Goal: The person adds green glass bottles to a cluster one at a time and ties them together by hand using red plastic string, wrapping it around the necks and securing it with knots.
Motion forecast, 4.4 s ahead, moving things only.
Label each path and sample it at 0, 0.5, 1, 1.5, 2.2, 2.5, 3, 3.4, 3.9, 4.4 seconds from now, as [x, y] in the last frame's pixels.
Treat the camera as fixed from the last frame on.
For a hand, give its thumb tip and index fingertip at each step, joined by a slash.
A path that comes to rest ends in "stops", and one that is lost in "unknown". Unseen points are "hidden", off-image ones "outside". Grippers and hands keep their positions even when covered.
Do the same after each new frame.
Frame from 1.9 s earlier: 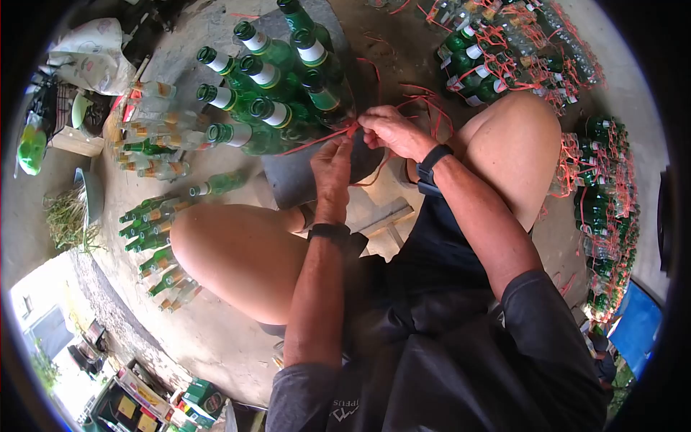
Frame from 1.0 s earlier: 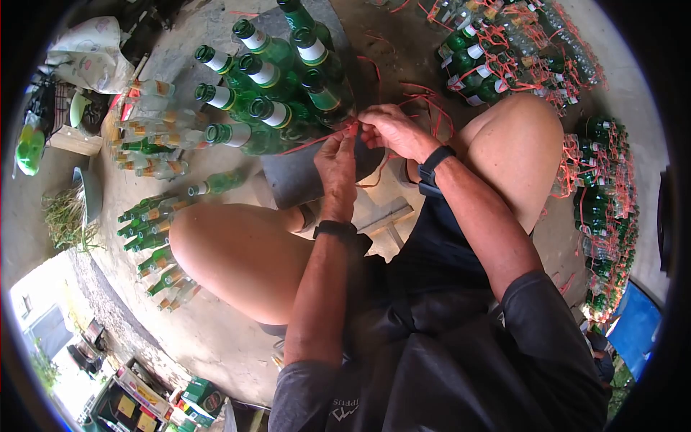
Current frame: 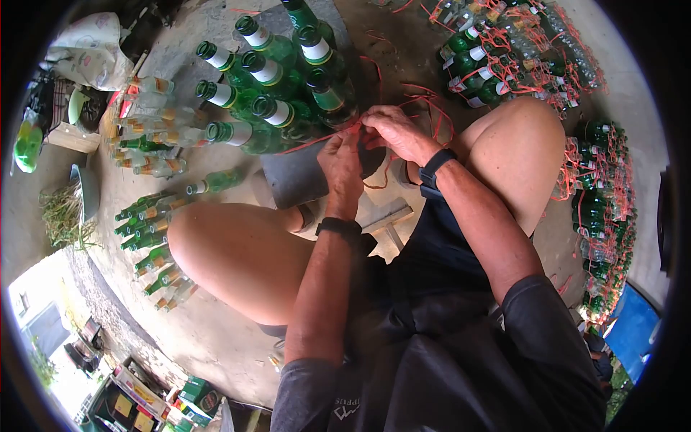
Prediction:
left hand: [356, 125]/[356, 131] [356, 124]/[359, 130] [355, 137]/[359, 150] [359, 140]/[368, 151] [373, 158]/[372, 163] [324, 151]/[323, 146] [171, 118]/[169, 108] [222, 106]/[220, 85] [239, 95]/[239, 85] [235, 95]/[235, 87]
right hand: [363, 117]/[359, 123] [362, 118]/[359, 121] [353, 131]/[353, 142] [352, 128]/[352, 136] [369, 143]/[377, 149] [379, 123]/[382, 122] [335, 55]/[333, 32] [315, 64]/[311, 35] [310, 71]/[309, 37] [315, 62]/[319, 42]

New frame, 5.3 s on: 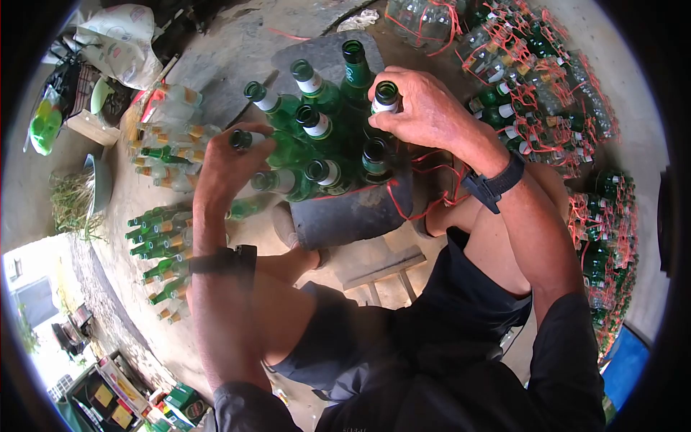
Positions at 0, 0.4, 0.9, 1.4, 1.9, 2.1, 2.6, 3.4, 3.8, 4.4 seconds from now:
green beer bottle with white neck label: [274, 147] [273, 148] [272, 149] [270, 150] [268, 150] [268, 150] [266, 152] stops
green beer bottle with white neck label: [382, 117] [386, 114] [389, 113] [391, 110] [391, 110] [392, 109] [394, 108] [393, 106] [386, 109] [380, 116]
right hand: [378, 116]/[383, 97] [386, 116]/[379, 83] [386, 111]/[390, 93] [390, 114]/[395, 100] [390, 113]/[392, 96] [393, 112]/[392, 95] [395, 110]/[392, 93] [395, 111]/[394, 98] [388, 115]/[391, 97] [390, 109]/[397, 87]

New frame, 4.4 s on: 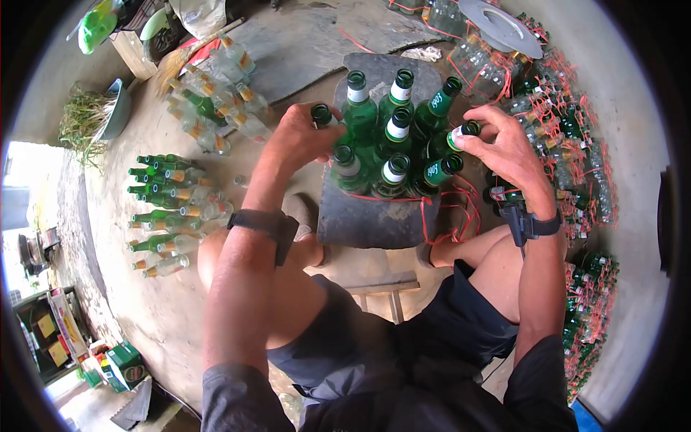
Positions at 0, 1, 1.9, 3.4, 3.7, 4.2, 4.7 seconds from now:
green Tsingtao beer bottle: [248, 181] [248, 181] [248, 181] [248, 181] [265, 169] [255, 155] [193, 268]
green beer bottle with white neck label: [395, 137] [389, 137] [375, 138] stops
left hand: [343, 130]/[340, 123] [346, 128]/[341, 122] [343, 130]/[338, 121] [250, 181]/[240, 166] [254, 179]/[250, 175] [208, 166]/[206, 164] [125, 277]/[108, 267]
right hand: [461, 139]/[469, 124] [391, 125]/[400, 111] [381, 130]/[384, 116] [432, 95]/[426, 85] [435, 96]/[431, 87] [427, 86]/[423, 79] [290, 315]/[260, 228]

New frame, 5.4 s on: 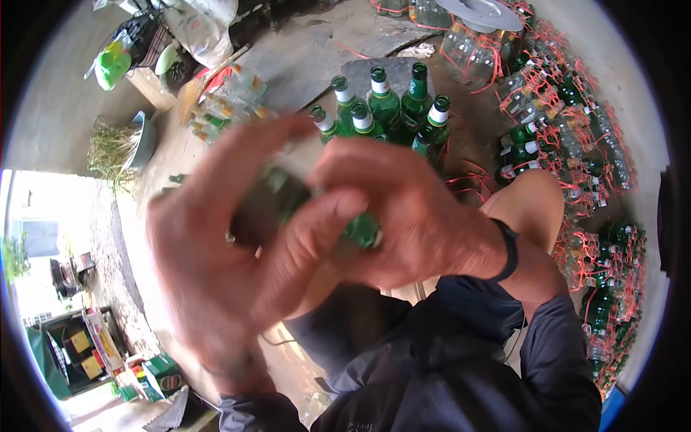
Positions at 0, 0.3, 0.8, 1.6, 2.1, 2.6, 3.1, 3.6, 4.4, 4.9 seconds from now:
green Tsingtao beer bottle: [324, 216] [383, 167] [427, 107] [445, 101] [444, 100] [447, 93] [433, 58] [412, 63] [392, 95] [391, 116]
left hand: [367, 197]/[286, 137] [313, 149]/[336, 134] [438, 188]/[407, 132] [447, 172]/[401, 113] [445, 173]/[401, 112] [378, 131]/[353, 97] [355, 110]/[349, 90] [356, 116]/[353, 98] stops
right hand: [316, 250]/[318, 206] [382, 143]/[373, 107] [459, 48]/[433, 44] [487, 31]/[464, 33] [493, 29]/[465, 31] [503, 20]/[474, 21] [482, 3]/[462, 0] [427, 27]/[430, 24] [395, 82]/[407, 68] [398, 112]/[402, 95]

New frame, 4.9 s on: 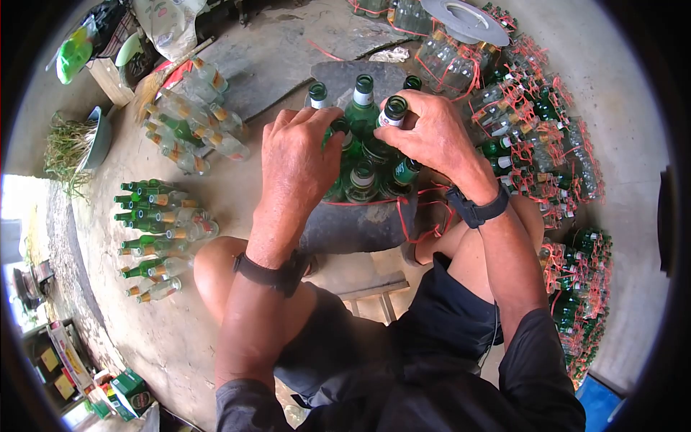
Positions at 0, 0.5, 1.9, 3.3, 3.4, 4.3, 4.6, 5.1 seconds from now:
red plastic string: [398, 201] [398, 201] [398, 201] [398, 201] [399, 201] [410, 203] [418, 204] [419, 192]
left hand: [336, 137]/[337, 113] [337, 137]/[338, 113] [337, 136]/[338, 115] [329, 145]/[329, 130] [332, 147]/[331, 134] [383, 194]/[383, 181] [396, 199]/[393, 169] [423, 193]/[398, 145]
right hand: [384, 130]/[390, 110] [391, 130]/[386, 117] [376, 127]/[380, 109] [410, 223]/[422, 211] [401, 225]/[416, 216] [426, 207]/[434, 212] [437, 199]/[447, 203] [431, 175]/[445, 174]

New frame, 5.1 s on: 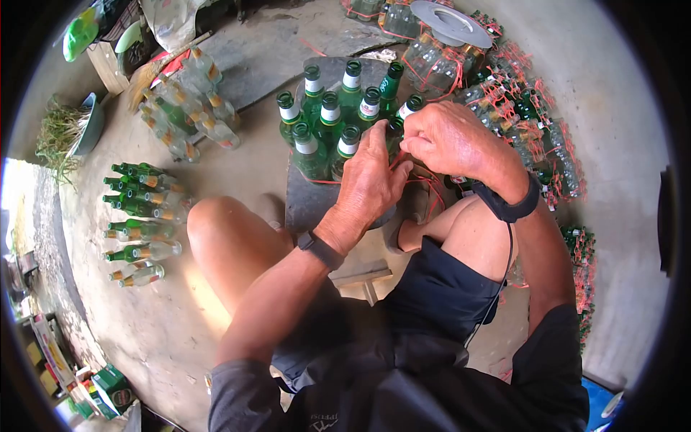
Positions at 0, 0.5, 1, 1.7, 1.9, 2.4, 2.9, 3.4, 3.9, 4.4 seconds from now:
red plastic string: [401, 158] [394, 137] [390, 124] [401, 123] [403, 125] [395, 144] [393, 145] [392, 144] [405, 158] [403, 132]
left hand: [404, 164]/[382, 120] [398, 146]/[383, 122] [397, 147]/[386, 126] [396, 147]/[383, 123] [395, 147]/[383, 122] [394, 151]/[381, 125] [389, 169]/[386, 131] [396, 168]/[399, 140] [399, 163]/[400, 152] [387, 149]/[388, 160]
right hand: [412, 141]/[424, 142] [404, 120]/[411, 124] [395, 108]/[405, 107] [412, 118]/[426, 122] [413, 132]/[424, 134] [412, 154]/[419, 154] [410, 160]/[419, 160] [405, 162]/[418, 161] [413, 167]/[426, 163] [489, 131]/[497, 136]

